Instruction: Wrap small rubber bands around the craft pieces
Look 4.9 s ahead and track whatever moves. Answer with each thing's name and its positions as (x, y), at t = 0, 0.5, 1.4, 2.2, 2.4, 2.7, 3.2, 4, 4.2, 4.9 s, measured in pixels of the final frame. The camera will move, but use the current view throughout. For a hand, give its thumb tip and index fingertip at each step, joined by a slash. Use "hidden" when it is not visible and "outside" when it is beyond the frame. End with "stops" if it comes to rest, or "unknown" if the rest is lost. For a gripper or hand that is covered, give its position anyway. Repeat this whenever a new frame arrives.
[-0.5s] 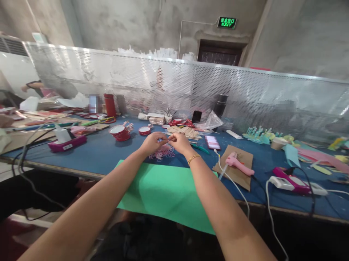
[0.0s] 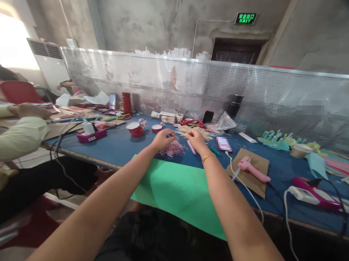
right hand: (184, 135)/(185, 137) (181, 139)/(182, 141) (182, 141)/(183, 143) (185, 139)/(186, 142) (189, 137)/(189, 140) (183, 142)/(186, 145) (176, 148)/(175, 143) (175, 148)/(177, 143) (178, 146)/(179, 145) (179, 136)/(180, 141)

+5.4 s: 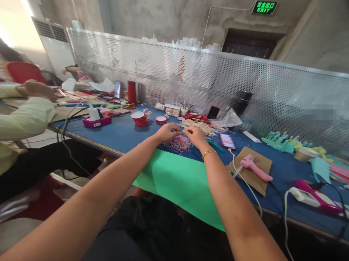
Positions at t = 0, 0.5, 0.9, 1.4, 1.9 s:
left hand: (183, 133)/(180, 134) (182, 133)/(180, 134) (182, 135)/(181, 136) (174, 126)/(174, 128) (181, 135)/(181, 134)

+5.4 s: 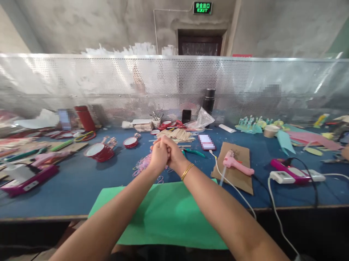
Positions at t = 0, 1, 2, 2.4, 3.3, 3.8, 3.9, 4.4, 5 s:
left hand: (166, 138)/(167, 147) (161, 143)/(160, 136) (157, 152)/(158, 155) (162, 154)/(163, 157) (156, 143)/(157, 137) (158, 144)/(156, 145) (158, 143)/(154, 145) (157, 145)/(154, 146) (151, 142)/(150, 145)
right hand: (161, 135)/(159, 143) (155, 148)/(156, 145) (174, 137)/(171, 138) (177, 141)/(174, 142) (176, 135)/(173, 136) (178, 136)/(178, 134) (179, 133)/(181, 132) (183, 128)/(184, 131) (180, 133)/(180, 134)

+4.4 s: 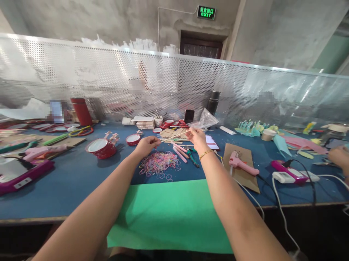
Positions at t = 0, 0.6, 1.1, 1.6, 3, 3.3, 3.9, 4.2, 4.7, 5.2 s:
thin wooden stick: (174, 137) (171, 138) (171, 139) (173, 141) (176, 146) (177, 146) (177, 146) (173, 142) stops
left hand: (163, 143)/(159, 143) (156, 140)/(155, 142) (155, 139)/(156, 142) (156, 143)/(157, 142) (160, 152)/(163, 152) (158, 153)/(161, 154) (158, 148)/(158, 150) (157, 146)/(156, 146) (157, 146)/(158, 145) (156, 143)/(159, 142)
right hand: (189, 127)/(190, 130) (186, 132)/(185, 133) (187, 135)/(185, 135) (192, 141)/(189, 140) (189, 144)/(186, 145) (191, 145)/(187, 145) (193, 145)/(191, 145) (192, 146)/(189, 146) (192, 145)/(188, 144) (189, 140)/(187, 142)

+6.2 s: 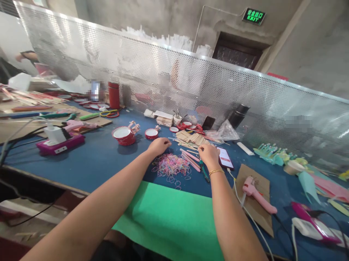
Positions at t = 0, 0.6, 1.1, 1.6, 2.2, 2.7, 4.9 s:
small red toy drum with white top: (174, 130) (174, 130) hidden hidden (187, 139) (194, 150) (189, 146)
left hand: (171, 144)/(170, 146) (171, 147)/(171, 149) (175, 131)/(175, 130) unknown
right hand: (201, 149)/(199, 151) (197, 147)/(195, 149) (179, 148)/(179, 149) (172, 150)/(173, 153) (189, 140)/(186, 139) (195, 151)/(193, 150) (194, 145)/(191, 143)

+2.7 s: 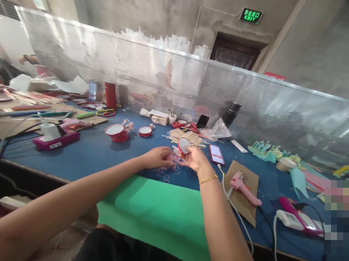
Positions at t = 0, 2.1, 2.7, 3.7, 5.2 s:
small red toy drum with white top: (184, 146) (180, 144) (159, 143) (158, 140) (162, 142)
left hand: (174, 164)/(175, 155) (173, 156)/(176, 149) (157, 143)/(152, 145) (154, 141)/(157, 133) (163, 146)/(163, 147)
right hand: (185, 148)/(183, 146) (185, 142)/(183, 140) (179, 148)/(177, 149) (176, 143)/(176, 144) (167, 150)/(167, 152)

